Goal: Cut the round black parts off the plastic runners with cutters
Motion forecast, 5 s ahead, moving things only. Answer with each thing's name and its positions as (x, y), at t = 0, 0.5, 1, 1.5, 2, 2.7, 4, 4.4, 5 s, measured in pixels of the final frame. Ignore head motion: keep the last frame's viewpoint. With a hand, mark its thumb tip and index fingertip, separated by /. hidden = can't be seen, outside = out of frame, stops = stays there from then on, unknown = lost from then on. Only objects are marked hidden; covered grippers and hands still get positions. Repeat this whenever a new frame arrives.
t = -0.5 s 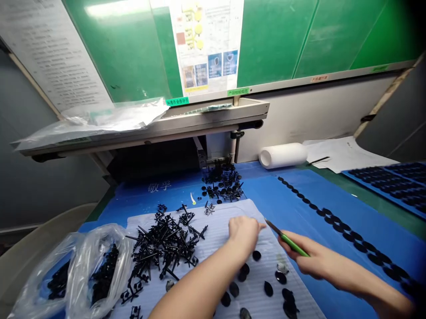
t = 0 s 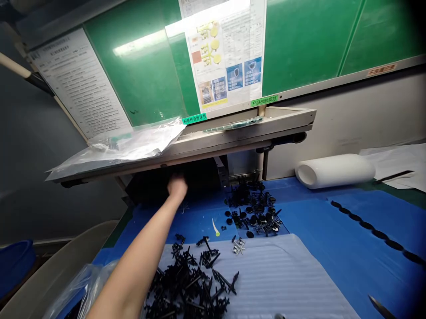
black plastic runner with discs: hidden (219, 226) outside outside outside outside outside outside outside
left hand: (193, 184)/(189, 180) (215, 220)/(222, 222) outside outside outside outside outside outside outside

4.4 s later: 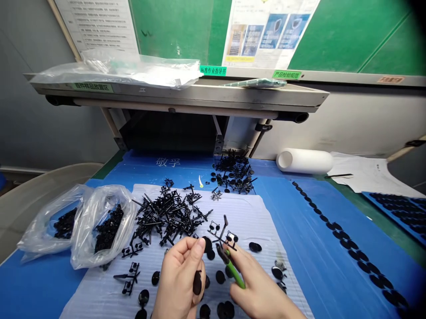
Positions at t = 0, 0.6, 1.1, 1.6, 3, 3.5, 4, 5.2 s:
green-handled cutters: (231, 266) (219, 261) (218, 258) (197, 241) hidden hidden (290, 236) outside
black plastic runner with discs: (221, 237) (210, 229) (209, 226) hidden hidden hidden hidden hidden
black plastic runner with discs: hidden hidden hidden hidden hidden hidden (275, 242) (263, 283)
left hand: (205, 237)/(201, 257) (196, 237)/(191, 260) (195, 235)/(190, 257) (172, 228)/(167, 250) unknown
right hand: (241, 289)/(219, 262) (230, 284)/(204, 241) (229, 280)/(203, 241) (209, 255)/(200, 250) unknown

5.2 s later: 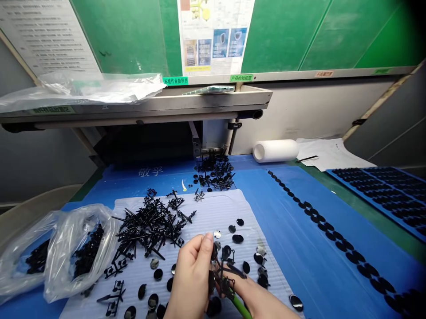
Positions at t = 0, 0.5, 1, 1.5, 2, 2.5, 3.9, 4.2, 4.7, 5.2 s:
green-handled cutters: (236, 301) (233, 296) (206, 258) (198, 250) (166, 224) (200, 186) (203, 174) (210, 169) (230, 194) (222, 184)
black plastic runner with discs: (222, 269) (219, 266) (186, 226) (183, 224) (153, 222) hidden hidden hidden hidden hidden
black plastic runner with discs: hidden hidden hidden hidden hidden hidden hidden (208, 176) (222, 206) (224, 207)
left hand: (214, 232)/(207, 259) (210, 231)/(205, 257) (172, 232)/(177, 250) (169, 230)/(178, 246) (141, 230)/(147, 242) (236, 237)/(235, 245) (167, 180)/(164, 187) (204, 171)/(203, 170) (215, 178)/(215, 177) (215, 182)/(212, 184)
right hand: outside/(204, 281) (241, 308)/(214, 296) (219, 270)/(200, 258) (208, 264)/(193, 252) (181, 232)/(179, 226) (199, 191)/(198, 187) (206, 179)/(207, 176) (214, 174)/(211, 172) (229, 198)/(226, 196) (222, 189)/(223, 184)

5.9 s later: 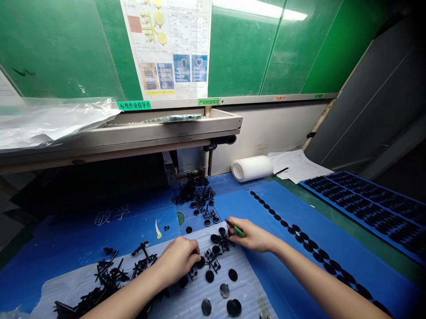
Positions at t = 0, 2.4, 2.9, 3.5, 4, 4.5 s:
green-handled cutters: (236, 229) hidden hidden hidden hidden outside
black plastic runner with discs: (191, 273) hidden outside outside hidden hidden
black plastic runner with discs: (222, 240) hidden (199, 269) stops

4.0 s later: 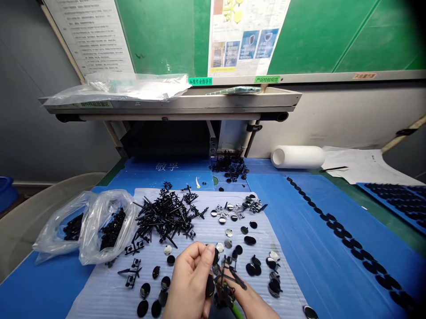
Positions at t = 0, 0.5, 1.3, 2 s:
green-handled cutters: (234, 306) (236, 307) (232, 285) (222, 264)
black plastic runner with discs: (224, 277) (228, 280) (225, 250) (215, 239)
left hand: (214, 243)/(212, 266) (221, 248)/(218, 270) (211, 243)/(207, 263) (201, 243)/(201, 265)
right hand: (226, 315)/(204, 277) outside/(210, 280) (242, 304)/(214, 260) (229, 280)/(207, 251)

